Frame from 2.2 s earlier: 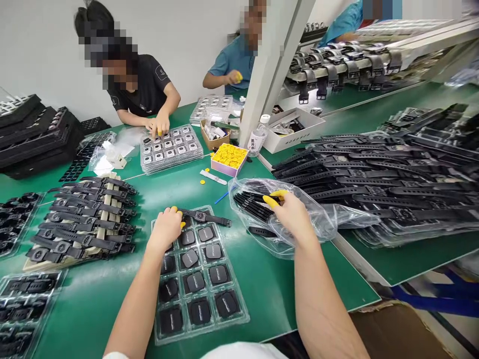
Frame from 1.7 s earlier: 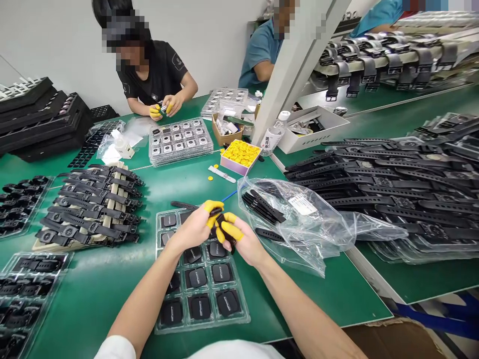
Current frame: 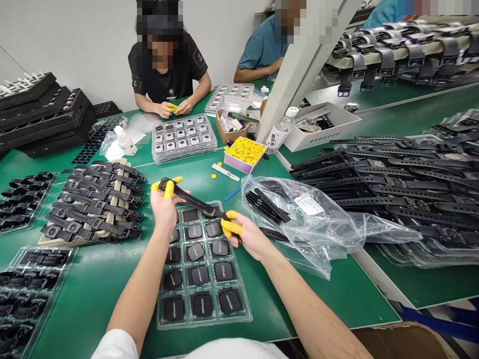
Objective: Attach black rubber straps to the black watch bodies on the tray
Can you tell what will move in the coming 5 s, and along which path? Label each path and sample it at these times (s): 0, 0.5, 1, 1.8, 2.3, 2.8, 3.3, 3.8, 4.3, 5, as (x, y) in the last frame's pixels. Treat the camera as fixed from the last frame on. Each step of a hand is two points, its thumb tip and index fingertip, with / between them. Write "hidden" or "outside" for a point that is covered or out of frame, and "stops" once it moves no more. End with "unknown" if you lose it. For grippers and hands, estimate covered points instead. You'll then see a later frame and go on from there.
black watch body: (164, 184) (223, 215) (223, 216) (191, 209) (191, 215) stops
black rubber strap: (195, 201) (229, 230) (231, 227) (206, 218) (207, 223) stops
black watch body: (172, 218) (172, 218) (172, 218) (172, 218) (172, 218) (170, 219) (195, 197) (197, 197) (227, 207) (231, 211)
black rubber strap: hidden hidden hidden hidden hidden (272, 210) (274, 205) (279, 202) (240, 233) (241, 226)
left hand: (176, 180)/(170, 183) (215, 218)/(233, 208) (221, 222)/(230, 213) (175, 208)/(184, 208) (172, 208)/(175, 206) (171, 223)/(170, 219) (197, 201)/(197, 200) (201, 203)/(200, 202) (224, 214)/(236, 203) (229, 217)/(241, 206)
right hand: (220, 222)/(226, 225) (225, 220)/(229, 228) (227, 217)/(232, 226) (218, 225)/(216, 229) (234, 210)/(238, 202) (277, 212)/(277, 212) (274, 206)/(275, 207) (279, 200)/(285, 197) (242, 213)/(233, 228) (237, 212)/(240, 223)

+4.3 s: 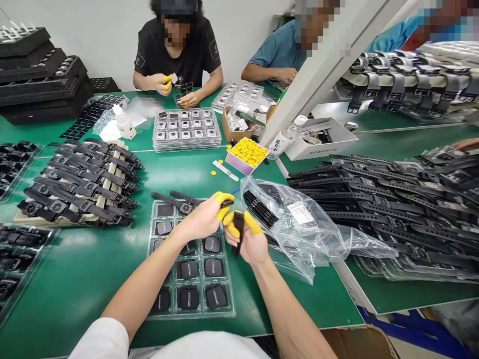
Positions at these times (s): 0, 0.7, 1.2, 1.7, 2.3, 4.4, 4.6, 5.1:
black watch body: (226, 203) (230, 209) (227, 209) (176, 171) (227, 212) (164, 210) stops
black rubber strap: (238, 231) (239, 225) (235, 224) (203, 198) (233, 225) (180, 213) (182, 215) (142, 203)
left hand: (222, 211)/(235, 201) (227, 214)/(240, 205) (224, 214)/(233, 207) (191, 171)/(183, 172) (221, 213)/(239, 207) (151, 198)/(148, 193) (168, 207)/(169, 208) (210, 230)/(205, 227)
right hand: (243, 212)/(230, 225) (237, 210)/(238, 221) (234, 209)/(233, 219) (224, 214)/(222, 224) (230, 215)/(232, 223) (262, 210)/(265, 210) (263, 211)/(265, 211) (275, 210)/(272, 210)

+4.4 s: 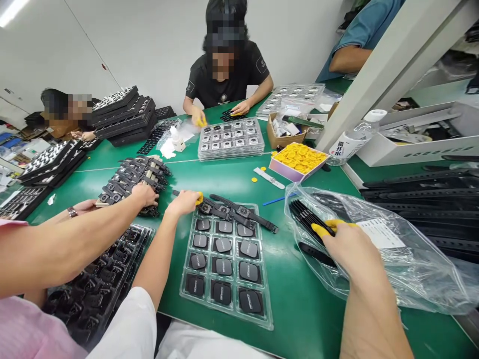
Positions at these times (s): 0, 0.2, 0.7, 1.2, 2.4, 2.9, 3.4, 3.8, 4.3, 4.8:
black rubber strap: (219, 214) (220, 216) (188, 201) stops
black watch body: (246, 229) (246, 229) (248, 229) (264, 204) (267, 217) (258, 206) (228, 184) (266, 214) (269, 215) (263, 213)
black rubber strap: (314, 223) (316, 224) (328, 222) (329, 227) (277, 236) (277, 238) (248, 205) (274, 234) (277, 231) (278, 223)
left hand: (195, 197)/(192, 193) (209, 206)/(209, 207) (248, 233)/(243, 231) (264, 211)/(268, 204) (263, 221)/(273, 216) (264, 205)/(262, 202) (244, 184)/(239, 180) (258, 218)/(281, 211) (265, 219)/(280, 210) (253, 216)/(268, 203)
right hand: (318, 223)/(325, 225) (319, 224)/(325, 226) (336, 224)/(333, 224) (315, 215)/(315, 216) (272, 216)/(273, 229) (269, 216)/(263, 227) (291, 207)/(294, 213) (267, 217)/(269, 226) (272, 214)/(277, 226) (267, 218)/(265, 222)

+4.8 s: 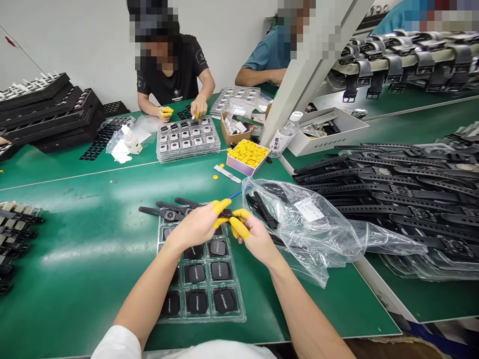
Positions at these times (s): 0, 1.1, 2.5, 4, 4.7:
black watch body: (226, 212) (213, 229) stops
black rubber strap: (239, 219) (233, 235) stops
black watch body: hidden (192, 229) (230, 221) (224, 210) (228, 211)
black rubber strap: hidden (264, 213) (224, 244) (239, 224) (239, 231)
left hand: (217, 218)/(229, 202) (190, 232)/(191, 231) (223, 223)/(238, 210) (218, 215)/(229, 203) (222, 215)/(233, 205)
right hand: (229, 219)/(229, 222) (265, 219)/(272, 218) (233, 221)/(239, 240) (228, 214)/(228, 219) (231, 214)/(234, 220)

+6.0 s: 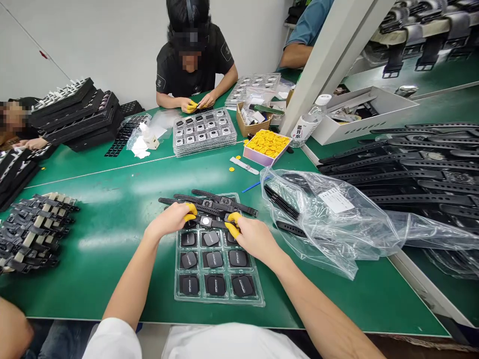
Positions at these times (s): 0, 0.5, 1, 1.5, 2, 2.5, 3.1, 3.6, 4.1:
black rubber strap: (221, 225) (181, 208) stops
black watch body: hidden (189, 221) (185, 213) (242, 207) (243, 206) (240, 206) (193, 179) (243, 207) (245, 207)
black rubber strap: hidden (291, 202) (306, 188) (245, 224) (249, 217) (247, 219) (218, 202) (249, 219) (252, 218)
left hand: (191, 214)/(197, 217) (187, 226)/(188, 227) (182, 216)/(184, 215) (234, 213)/(253, 202) (238, 211)/(253, 199) (238, 211)/(248, 200) (205, 175)/(202, 176) (232, 211)/(253, 200) (241, 210)/(254, 203)
right hand: (233, 227)/(231, 228) (285, 205)/(292, 204) (312, 184)/(319, 186) (241, 215)/(240, 222) (249, 207)/(248, 216) (246, 206)/(248, 217) (239, 211)/(245, 217) (244, 212)/(247, 218) (249, 210)/(252, 218)

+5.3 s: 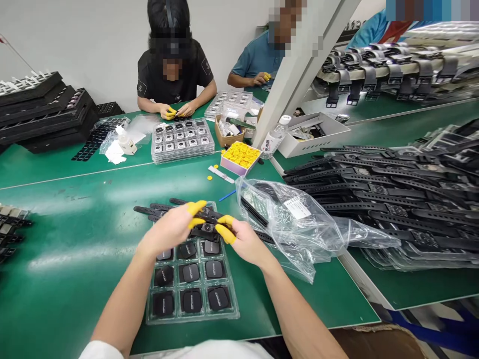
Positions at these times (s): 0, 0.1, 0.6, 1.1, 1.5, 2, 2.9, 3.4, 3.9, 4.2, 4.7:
black watch body: (207, 227) (186, 230) (164, 232) (163, 236) (163, 236) (163, 236) (163, 236) (163, 236) (163, 236) (163, 236) hidden
black rubber strap: (218, 229) (205, 236) (181, 237) (141, 229) stops
black watch body: (211, 247) (211, 247) (211, 247) (211, 247) (212, 245) (208, 215) (212, 209) (219, 221) (219, 219) (215, 220) (164, 191)
black rubber strap: hidden hidden (252, 210) (259, 199) (274, 201) (226, 235) (230, 226) (228, 233) (229, 232) (226, 233) (195, 213)
left hand: (195, 218)/(210, 207) (180, 217)/(192, 216) (152, 229)/(158, 233) (162, 229)/(162, 228) (209, 250)/(208, 249) (208, 224)/(210, 222) (212, 214)/(222, 208) (215, 223)/(227, 219) (217, 223)/(224, 222) (215, 222)/(222, 224) (177, 186)/(176, 189)
right hand: (216, 226)/(214, 228) (215, 230)/(214, 234) (256, 217)/(260, 217) (267, 208)/(266, 208) (269, 198)/(277, 198) (224, 224)/(220, 227) (230, 218)/(235, 229) (223, 222)/(227, 233) (223, 220)/(231, 232) (222, 221)/(226, 232) (215, 227)/(218, 235)

